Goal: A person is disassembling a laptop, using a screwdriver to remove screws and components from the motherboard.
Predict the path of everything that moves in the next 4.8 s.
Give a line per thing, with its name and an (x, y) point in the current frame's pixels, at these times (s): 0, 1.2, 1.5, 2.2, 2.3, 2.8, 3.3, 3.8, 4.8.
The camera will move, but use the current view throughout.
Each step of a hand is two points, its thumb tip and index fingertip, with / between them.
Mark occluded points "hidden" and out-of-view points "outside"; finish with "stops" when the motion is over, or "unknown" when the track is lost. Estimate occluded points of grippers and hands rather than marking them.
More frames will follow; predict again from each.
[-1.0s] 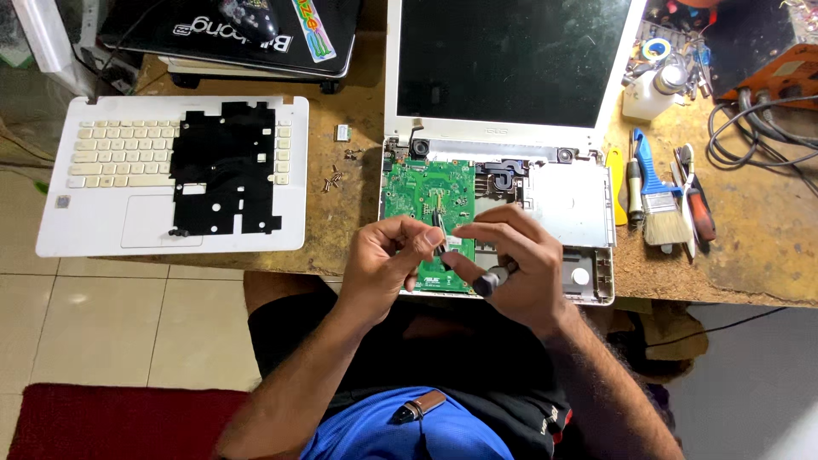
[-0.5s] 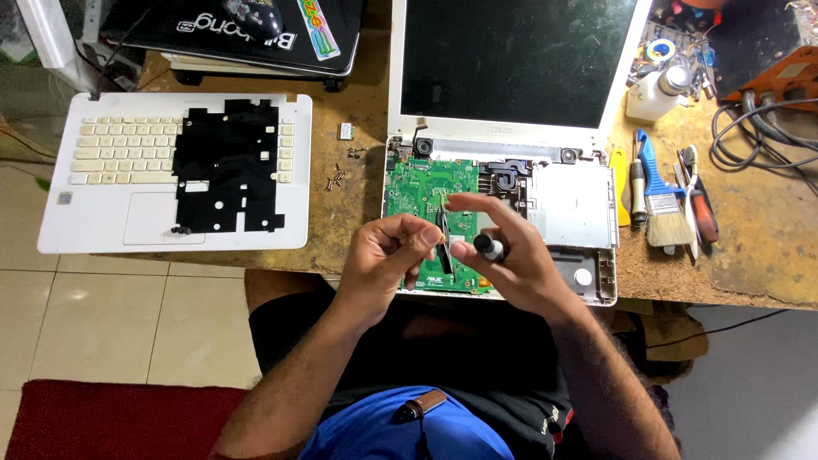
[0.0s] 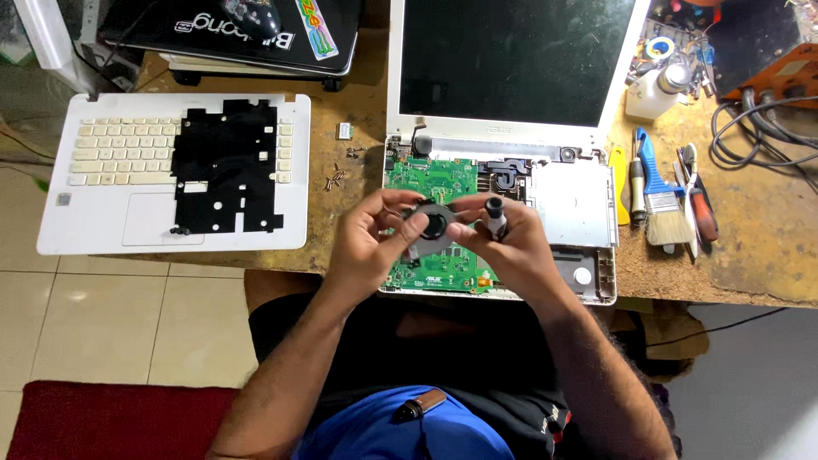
laptop cooling fan: (432, 226) (246, 159) stops
black and silver screwdriver: (496, 218) (507, 216) (508, 185) (492, 166) (492, 165) (482, 171) (551, 117) (618, 154) (487, 197)
left hand: (427, 226)/(418, 203) (385, 200)/(381, 188) (428, 231)/(425, 215) (420, 223)/(420, 213) (422, 225)/(420, 215) (422, 225)/(420, 214) (421, 223)/(418, 213) (421, 223)/(419, 214) (414, 216)/(412, 201)
right hand: (450, 233)/(452, 202) (479, 229)/(482, 215) (499, 190)/(498, 177) (474, 173)/(480, 160) (474, 172)/(481, 160) (473, 172)/(478, 163) (543, 149)/(542, 121) (616, 155)/(611, 135) (469, 225)/(476, 214)

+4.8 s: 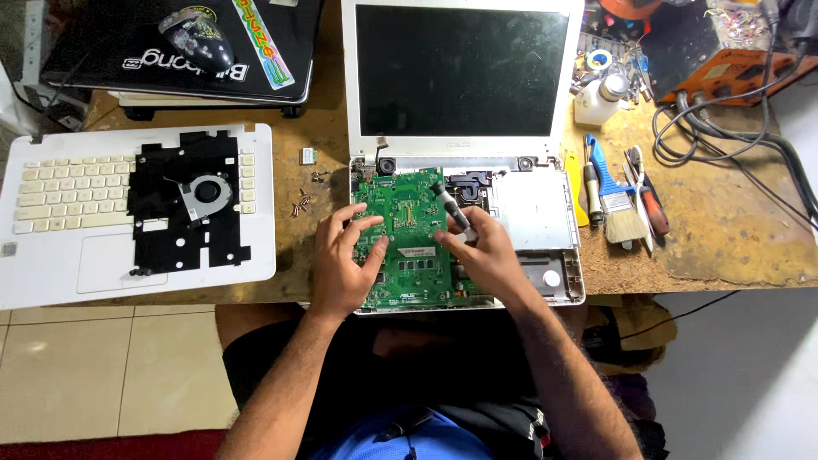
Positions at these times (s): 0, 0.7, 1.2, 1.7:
left hand: (384, 236)/(380, 222) (379, 233)/(377, 216) (369, 232)/(371, 217) (360, 228)/(370, 216)
right hand: (439, 239)/(446, 228) (440, 235)/(446, 212) (445, 236)/(446, 215) (440, 229)/(438, 211)

